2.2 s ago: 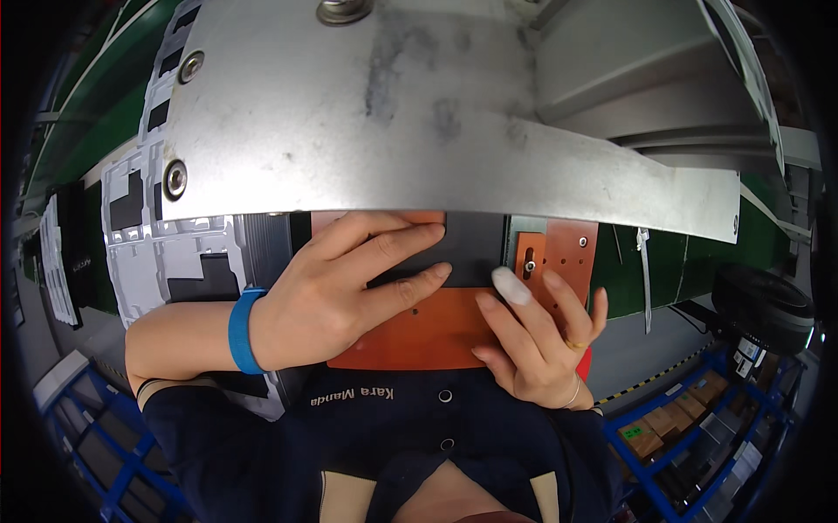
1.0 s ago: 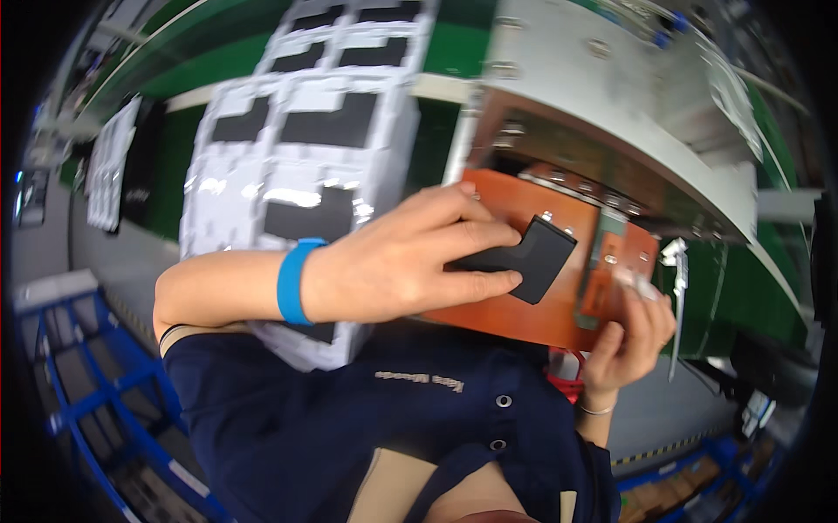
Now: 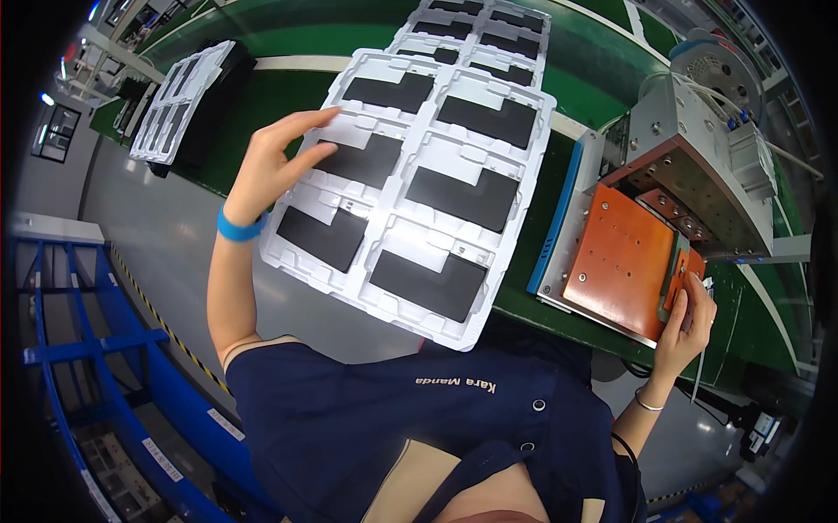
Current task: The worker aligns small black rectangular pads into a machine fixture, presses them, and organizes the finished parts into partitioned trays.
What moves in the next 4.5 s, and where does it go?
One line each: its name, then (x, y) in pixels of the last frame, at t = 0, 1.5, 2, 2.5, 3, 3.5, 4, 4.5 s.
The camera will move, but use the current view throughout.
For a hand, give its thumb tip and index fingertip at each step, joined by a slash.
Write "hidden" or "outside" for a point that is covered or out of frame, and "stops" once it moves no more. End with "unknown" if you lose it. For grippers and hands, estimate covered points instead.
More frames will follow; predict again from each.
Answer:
black L-shaped pad: (322, 237) (584, 296) (589, 304) (585, 284) (592, 277) (589, 287) (592, 282) (593, 278)
left hand: (331, 148)/(336, 115) (523, 314)/(563, 301) (516, 329)/(564, 316) (529, 301)/(562, 291) (531, 296)/(570, 280) (529, 310)/(571, 296) (535, 302)/(573, 291) (538, 297)/(572, 286)
right hand: (682, 293)/(690, 275) (591, 294)/(599, 274) (600, 312)/(612, 300) (598, 334)/(625, 309) (577, 351)/(600, 323) (575, 377)/(591, 357) (557, 370)/(584, 347) (556, 359)/(585, 337)

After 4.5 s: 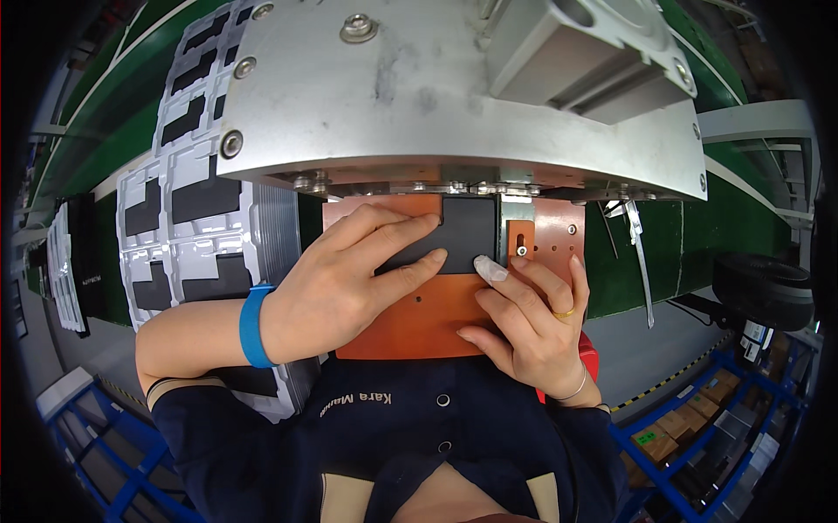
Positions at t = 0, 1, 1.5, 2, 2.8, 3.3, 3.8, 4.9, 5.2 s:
black L-shaped pad: (453, 241) (204, 288) (233, 262) (195, 266) (195, 266) hidden hidden hidden hidden
black L-shaped pad: (246, 380) (246, 380) (246, 380) (246, 380) (246, 380) (226, 358) (423, 250) (438, 279) (439, 258)
left hand: (399, 283)/(432, 257) (197, 325)/(196, 305) (220, 296)/(225, 278) (250, 213)/(241, 199) (176, 243)/(176, 224) (242, 328)/(219, 315) (412, 240)/(405, 195) (390, 310)/(435, 278) (390, 290)/(427, 264)
right hand: (459, 332)/(485, 297) (626, 180)/(624, 163) (616, 150)/(615, 132) (587, 146)/(586, 136) (550, 164)/(551, 154) (511, 213)/(521, 204) (504, 239)/(508, 218) (500, 247)/(493, 221) (489, 306)/(498, 273)

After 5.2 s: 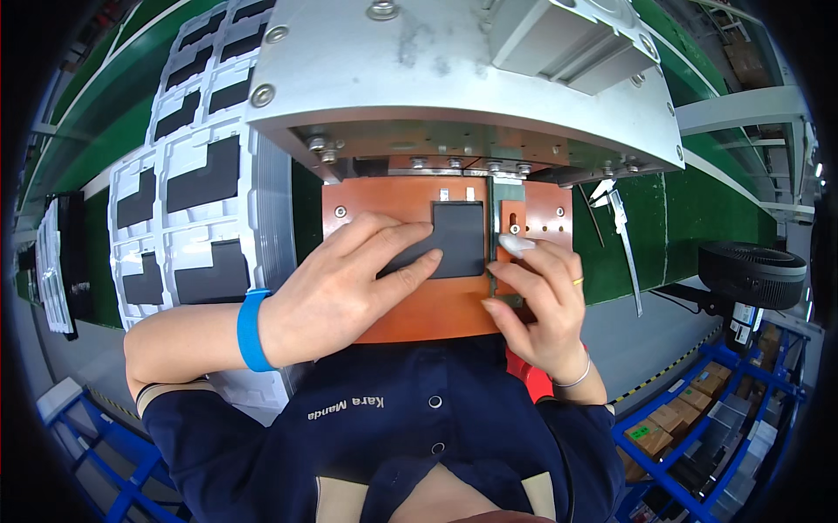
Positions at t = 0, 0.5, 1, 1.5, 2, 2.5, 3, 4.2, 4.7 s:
black L-shaped pad: (445, 245) (444, 227) (448, 236) (451, 236) (454, 235) (455, 234) (457, 238) (479, 250) (440, 285)
right hand: (488, 298)/(497, 264) (469, 316)/(476, 281) (467, 332)/(475, 295) (479, 351)/(490, 324) (472, 343)/(485, 304) (459, 344)/(473, 285) (506, 350)/(509, 317) (546, 238)/(545, 231) (533, 224)/(530, 208)

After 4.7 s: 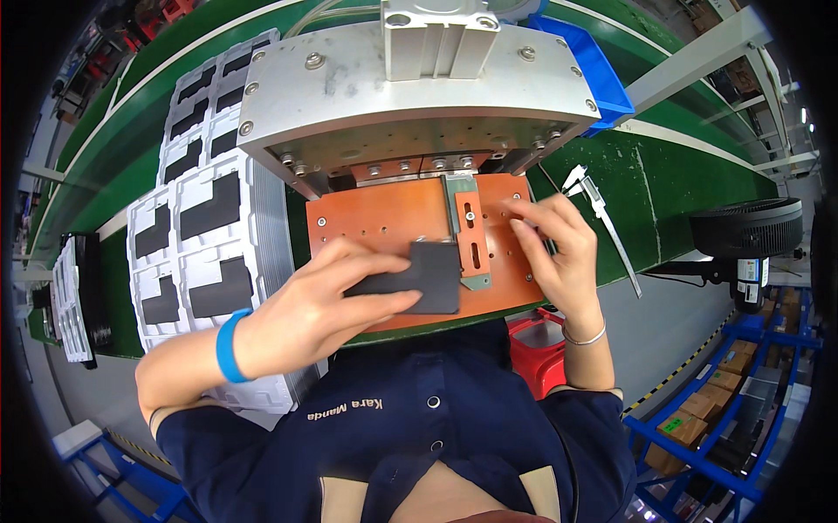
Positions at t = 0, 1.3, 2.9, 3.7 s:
black L-shaped pad: (161, 305) (161, 305) (161, 255) (192, 81)
black L-shaped pad: hidden hidden (168, 319) (195, 127)
black L-shaped pad: (422, 280) (239, 298) (242, 314) (270, 93)
white partitioned tray: (196, 281) (196, 281) (204, 246) (227, 71)
left hand: (374, 317)/(410, 297) (228, 341)/(239, 320) (130, 309)/(135, 293) (161, 110)/(172, 101)
right hand: (519, 222)/(512, 206) (565, 158)/(563, 135) (415, 239)/(412, 222) (501, 226)/(511, 209)

